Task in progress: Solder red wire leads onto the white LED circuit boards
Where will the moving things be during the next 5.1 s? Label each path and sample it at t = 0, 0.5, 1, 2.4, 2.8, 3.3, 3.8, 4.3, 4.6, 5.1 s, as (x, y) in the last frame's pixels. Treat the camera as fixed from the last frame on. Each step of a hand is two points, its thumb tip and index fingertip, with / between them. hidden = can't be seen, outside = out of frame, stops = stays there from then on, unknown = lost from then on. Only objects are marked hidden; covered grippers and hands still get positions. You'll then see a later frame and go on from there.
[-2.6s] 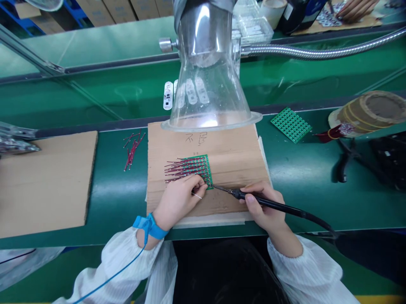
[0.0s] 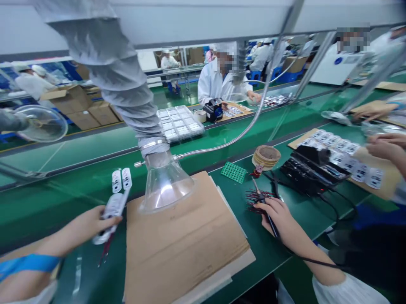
black soldering iron: (268, 215) (225, 224) (199, 227) (198, 227) (208, 223) (215, 230) (223, 227) (229, 210) (229, 216) (228, 217)
thin solder wire: hidden hidden hidden hidden hidden (195, 229) (168, 234) (149, 231) stops
white oval LED board: (117, 181) (117, 181) (109, 185) (164, 238) (164, 239) (160, 234) stops
white oval LED board: (127, 178) (127, 178) (118, 180) (174, 230) (171, 228) stops
white oval LED board: (112, 211) (162, 226) (162, 226) (184, 231) (181, 224) stops
white oval LED board: (121, 208) (192, 213) (187, 216) (192, 221) (193, 217) stops
left hand: (144, 210)/(129, 211) (116, 185)/(108, 188) (122, 181)/(116, 180) (170, 235)/(159, 243) (167, 226)/(161, 231) (201, 231)/(194, 225) (168, 230)/(164, 236) (166, 219)/(165, 223) stops
right hand: (263, 212)/(253, 207) (216, 226)/(213, 218) (189, 231)/(188, 222) (190, 235)/(186, 225) (196, 227)/(195, 220) (201, 224)/(200, 230) (207, 223)/(209, 227) (223, 209)/(224, 210) (220, 215)/(223, 215) (221, 214)/(222, 215)

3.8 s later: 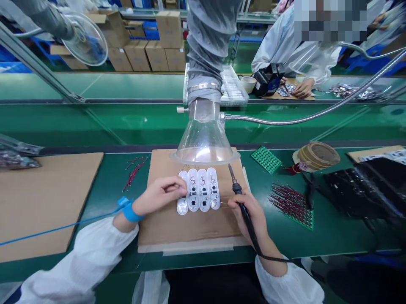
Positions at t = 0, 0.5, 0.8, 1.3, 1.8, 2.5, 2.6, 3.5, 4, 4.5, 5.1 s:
black soldering iron: (244, 209) (255, 196) (251, 201) (251, 201) (246, 201) (245, 201) (249, 202) (238, 201) (236, 202) (239, 202) (227, 201)
thin solder wire: (187, 193) (170, 183) (172, 183) (172, 182) (171, 182) (171, 179) (170, 177) (171, 176) (170, 175) stops
left hand: (190, 190)/(184, 193) (187, 179)/(184, 182) (187, 180)/(185, 183) (188, 179)/(186, 182) (186, 178)/(185, 180) (185, 177)/(183, 177) (184, 175)/(182, 176) (184, 176)/(183, 176) (185, 175)/(182, 175) (180, 172)/(178, 173) (182, 175)/(178, 174)
right hand: (228, 198)/(227, 202) (249, 192)/(248, 194) (241, 197)/(243, 198) (243, 196)/(244, 197) (238, 196)/(238, 197) (238, 196)/(239, 197) (243, 195)/(243, 198) (232, 195)/(232, 197) (228, 197)/(227, 198) (233, 196)/(231, 197) (220, 197)/(219, 196)

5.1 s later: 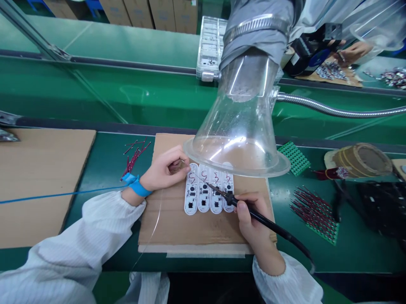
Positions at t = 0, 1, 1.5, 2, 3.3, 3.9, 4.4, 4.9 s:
black soldering iron: (245, 207) (242, 209) (242, 214) (242, 210) (230, 204) (229, 207) (296, 252) (278, 245)
thin solder wire: (176, 166) hidden hidden (155, 168) (160, 174) (159, 174) (192, 210) (206, 209)
right hand: (236, 200)/(235, 199) (229, 201)/(229, 200) (233, 207)/(230, 203) (234, 201)/(230, 200) (222, 199)/(222, 196) (221, 202)/(221, 198) (291, 237)/(282, 236) (272, 233)/(266, 233)

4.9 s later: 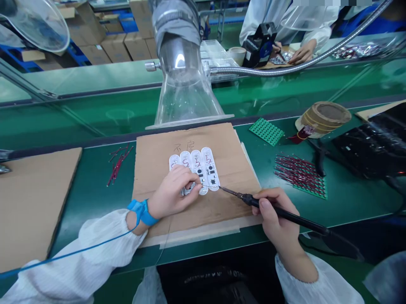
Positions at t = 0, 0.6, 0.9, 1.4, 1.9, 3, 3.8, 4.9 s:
black soldering iron: (266, 206) (264, 205) (263, 204) (260, 205) (265, 205) (248, 207) (246, 207) (238, 205)
thin solder wire: (190, 187) (190, 186) (190, 186) (190, 187) (183, 187) (181, 188) (180, 189) (165, 188)
left hand: (199, 183)/(198, 187) (199, 182)/(198, 187) (198, 182)/(198, 187) (198, 183)/(197, 189) (190, 183)/(191, 189) (189, 185)/(190, 190) (189, 186)/(189, 191) (174, 188)/(171, 191)
right hand: (258, 197)/(254, 199) (253, 198)/(251, 199) (254, 198)/(251, 199) (249, 199)/(248, 200) (258, 199)/(254, 199) (240, 199)/(237, 201) (235, 201)/(233, 201) (232, 198)/(229, 200)

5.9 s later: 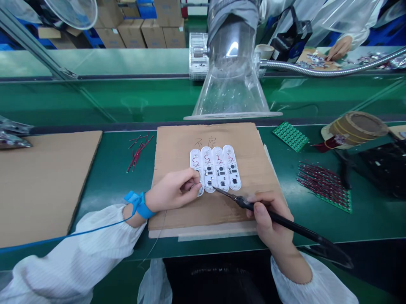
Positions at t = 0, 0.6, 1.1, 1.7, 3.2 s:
black soldering iron: (260, 209) (257, 210) (264, 208) (250, 212) (244, 212)
thin solder wire: (189, 182) (188, 183) (175, 174) (178, 184) (178, 184)
left hand: (197, 184)/(196, 187) (196, 185)/(194, 188) (182, 174)/(182, 176) (186, 187)/(184, 190) (186, 187)/(182, 190)
right hand: (251, 202)/(247, 202) (246, 204)/(244, 202) (258, 202)/(252, 201) (243, 205)/(239, 205) (234, 210)/(232, 203)

